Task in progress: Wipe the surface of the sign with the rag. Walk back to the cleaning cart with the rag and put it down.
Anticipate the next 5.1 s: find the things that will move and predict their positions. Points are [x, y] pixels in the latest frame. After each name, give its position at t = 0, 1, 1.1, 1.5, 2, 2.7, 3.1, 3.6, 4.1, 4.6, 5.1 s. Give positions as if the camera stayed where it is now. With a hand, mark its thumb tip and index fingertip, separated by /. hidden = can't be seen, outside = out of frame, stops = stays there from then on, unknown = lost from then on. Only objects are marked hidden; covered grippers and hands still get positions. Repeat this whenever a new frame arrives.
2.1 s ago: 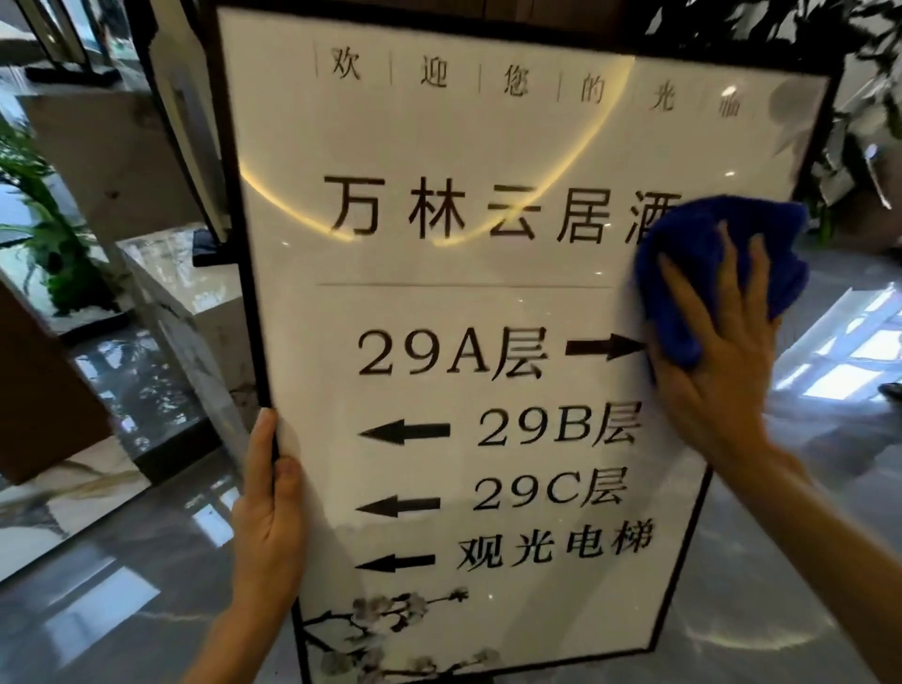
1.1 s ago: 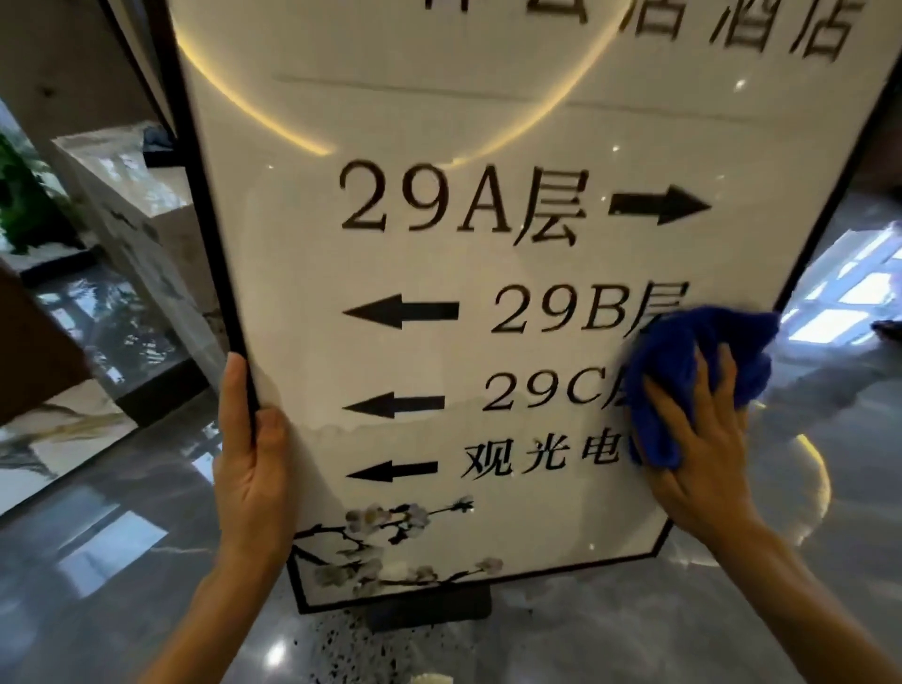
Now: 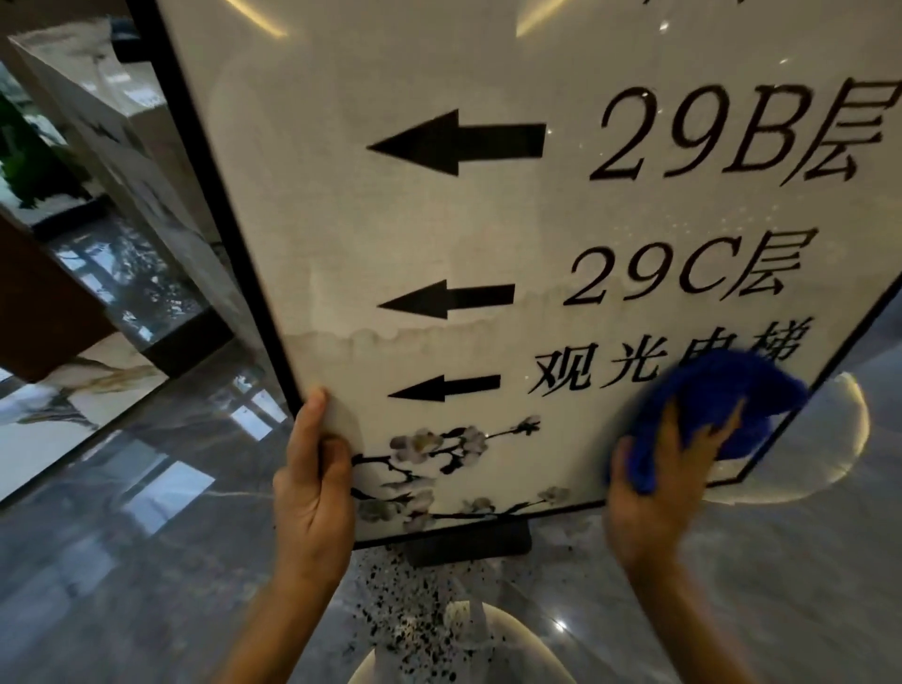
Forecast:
blue rag: [709, 413] [491, 607] [525, 630] outside [709, 646] outside hidden hidden hidden hidden hidden
left hand: [336, 442]/[328, 379] [345, 470]/[315, 395] [305, 483]/[319, 427] [472, 547]/[540, 562] [641, 493]/[609, 466] unknown
right hand: [622, 439]/[684, 382] [509, 602]/[503, 569] [524, 601]/[489, 580] [654, 645]/[558, 614] [847, 557]/[717, 498] outside unknown

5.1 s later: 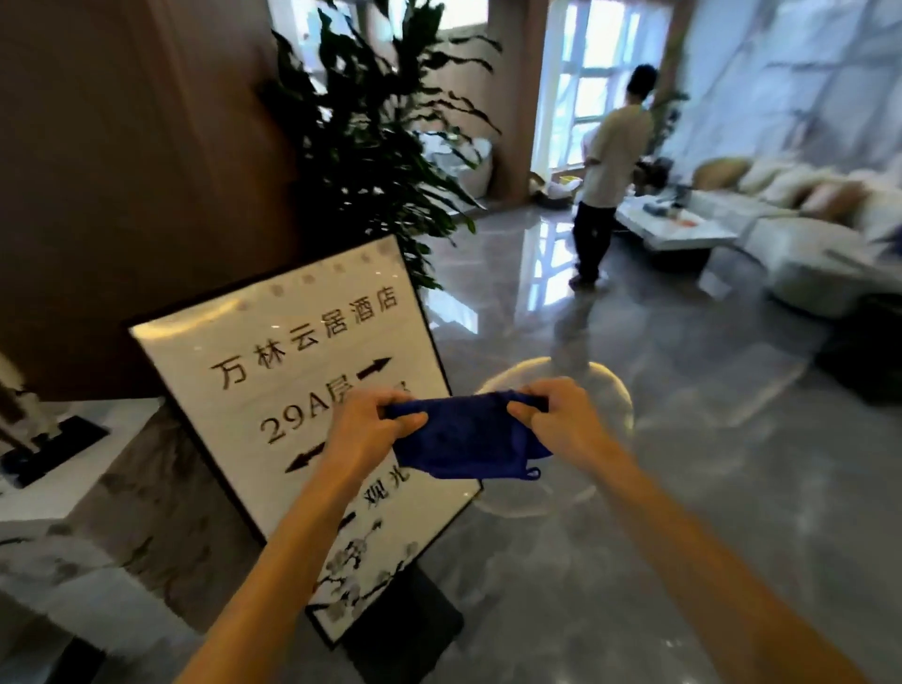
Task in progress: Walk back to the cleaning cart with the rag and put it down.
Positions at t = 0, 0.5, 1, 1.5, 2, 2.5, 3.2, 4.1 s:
blue rag: [467, 434] [721, 558] outside hidden hidden hidden hidden hidden
left hand: [422, 416]/[431, 408] [661, 511]/[674, 503] outside unknown
right hand: [509, 405]/[512, 417] [795, 555]/[802, 578] unknown

